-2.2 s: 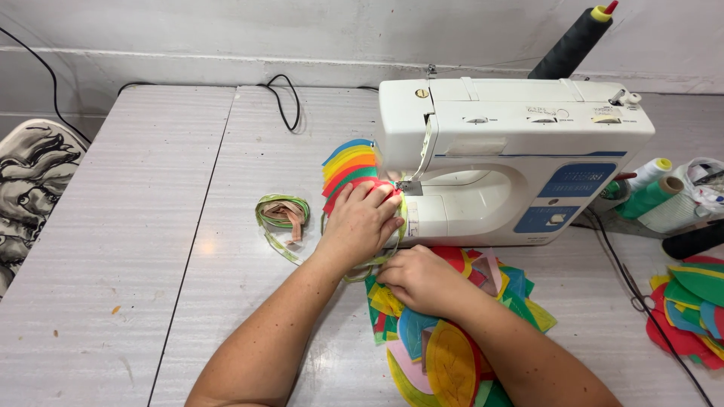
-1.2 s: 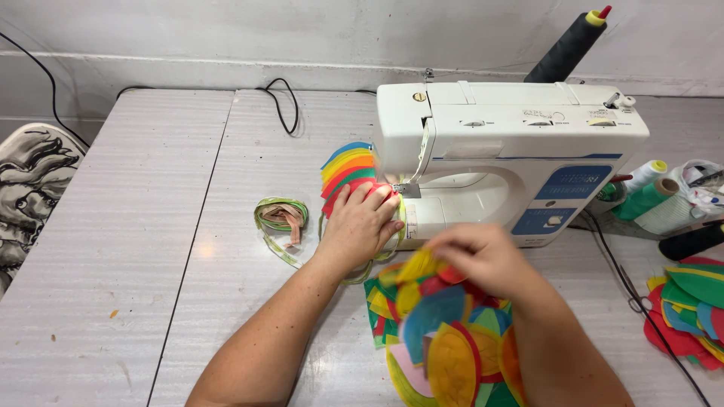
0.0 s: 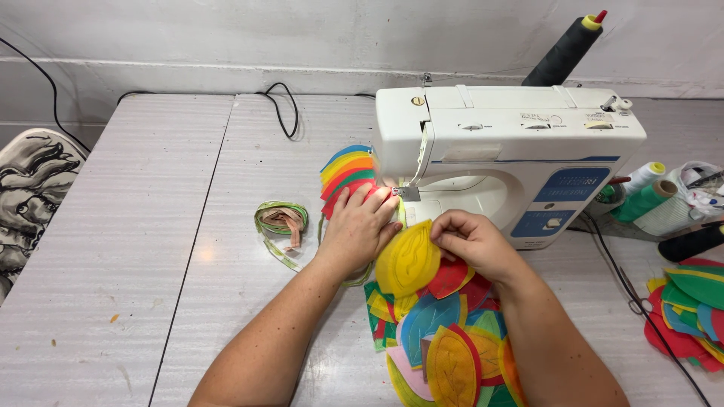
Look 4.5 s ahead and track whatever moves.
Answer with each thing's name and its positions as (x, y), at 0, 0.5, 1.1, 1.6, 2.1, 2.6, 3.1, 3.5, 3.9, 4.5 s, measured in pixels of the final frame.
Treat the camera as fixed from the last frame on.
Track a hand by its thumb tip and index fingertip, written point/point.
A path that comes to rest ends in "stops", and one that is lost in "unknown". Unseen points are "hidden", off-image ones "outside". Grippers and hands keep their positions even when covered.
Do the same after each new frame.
yellow fabric leaf: (407, 260) (377, 216) (361, 203) (360, 200) (358, 199) (357, 198) (357, 197) (356, 195) stops
orange and green fabric leaf: (389, 275) (389, 275) (389, 275) (389, 275) (389, 275) (389, 275) (389, 275) (387, 287) (390, 286) (428, 252)
left hand: (400, 224)/(398, 198) (376, 216)/(380, 188) (399, 233)/(395, 208) (396, 234)/(390, 213) (399, 233)/(395, 208) (400, 233)/(397, 206) (403, 232)/(397, 204) (404, 229)/(398, 203) stops
right hand: (434, 240)/(431, 235) (422, 239)/(411, 211) (414, 248)/(406, 213) (410, 244)/(398, 226) (408, 244)/(398, 226) (418, 239)/(400, 226) (408, 268)/(399, 266) (398, 297)/(394, 279) (397, 295)/(396, 282) (442, 252)/(433, 220)

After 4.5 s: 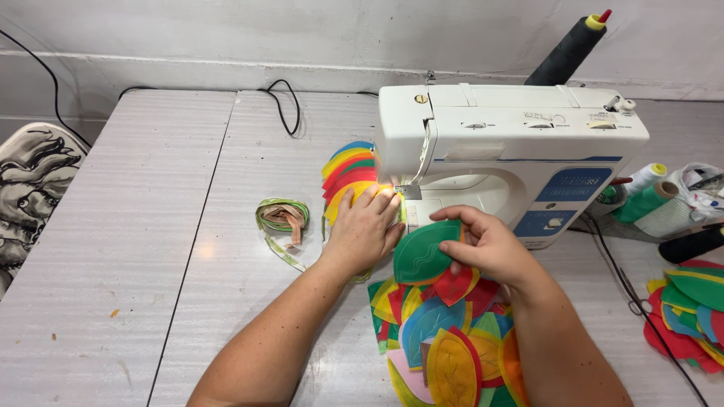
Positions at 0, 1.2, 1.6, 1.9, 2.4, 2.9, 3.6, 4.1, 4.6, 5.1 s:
yellow fabric leaf: (356, 190) (357, 188) (357, 186) (357, 187) (356, 186) (361, 190) (371, 179) (355, 178) stops
orange and green fabric leaf: (430, 251) (419, 253) (440, 266) (439, 269) (422, 263) (408, 256) (379, 206) (362, 198) (360, 193) (354, 192)
left hand: (403, 224)/(399, 201) (401, 226)/(400, 200) (403, 223)/(399, 200) (403, 223)/(399, 199) (400, 220)/(399, 199) (391, 239)/(398, 224) (367, 206)/(372, 200) (384, 214)/(388, 208) (388, 216)/(394, 209) (389, 218)/(396, 207)
right hand: (443, 251)/(435, 219) (432, 262)/(419, 241) (428, 263)/(435, 259) (430, 264)/(440, 264) (449, 248)/(422, 249) (423, 258)/(419, 243) (397, 255)/(394, 245) (398, 256)/(395, 249) (403, 253)/(399, 251) (431, 284)/(430, 284)

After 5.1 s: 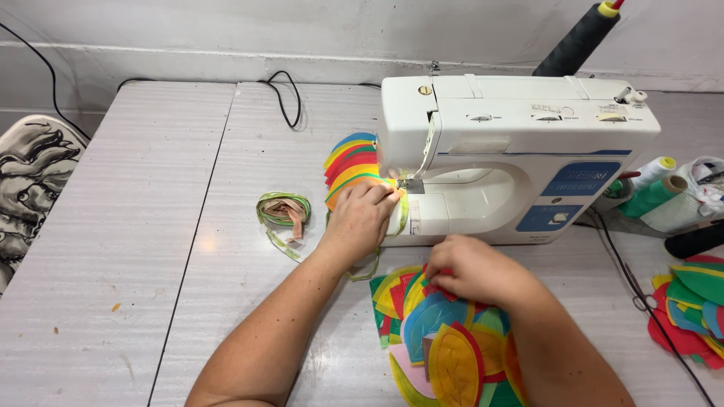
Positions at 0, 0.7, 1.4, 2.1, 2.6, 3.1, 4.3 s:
pink fabric leaf: (502, 269) (502, 269) (502, 269) (494, 267) (516, 255) (446, 238) (413, 249)
left hand: (390, 212)/(398, 201) (390, 211)/(399, 198) (407, 217)/(400, 190) (411, 222)/(398, 190) (413, 227)/(398, 193) (414, 227)/(400, 193) (401, 248)/(408, 220)
right hand: (433, 280)/(432, 279) (405, 257)/(398, 230) (504, 234)/(501, 238) (499, 276)/(486, 258) (548, 257)/(537, 257) (475, 239)/(467, 224) (435, 234)/(429, 219)

